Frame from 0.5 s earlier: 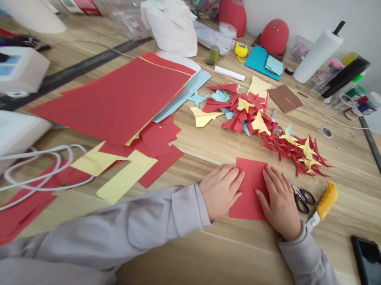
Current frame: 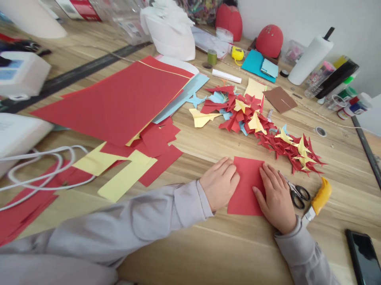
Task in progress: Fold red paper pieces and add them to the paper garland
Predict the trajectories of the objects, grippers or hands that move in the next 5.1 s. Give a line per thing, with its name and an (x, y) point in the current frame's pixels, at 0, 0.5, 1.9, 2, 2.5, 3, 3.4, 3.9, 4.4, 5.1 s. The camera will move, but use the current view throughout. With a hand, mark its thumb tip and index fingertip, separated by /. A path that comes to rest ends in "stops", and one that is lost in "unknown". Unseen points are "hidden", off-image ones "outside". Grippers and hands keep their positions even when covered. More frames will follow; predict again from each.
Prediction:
small folded red paper: (247, 186) (247, 188) (243, 175) (243, 174) stops
left hand: (239, 182)/(239, 175) (253, 177)/(257, 169) (253, 168)/(258, 163) (257, 174)/(258, 168) (263, 173)/(260, 159) (258, 165)/(260, 155) (251, 174)/(255, 164) (252, 174)/(256, 164) (258, 162)/(258, 156) (255, 182)/(257, 165)
right hand: (256, 188)/(259, 168) (259, 186)/(259, 168) (252, 196)/(255, 191) (254, 193)/(255, 189) (258, 193)/(255, 193) (258, 192)/(255, 186) (260, 186)/(257, 179) (261, 159)/(260, 159) (258, 189)/(255, 180) (300, 204)/(301, 191)

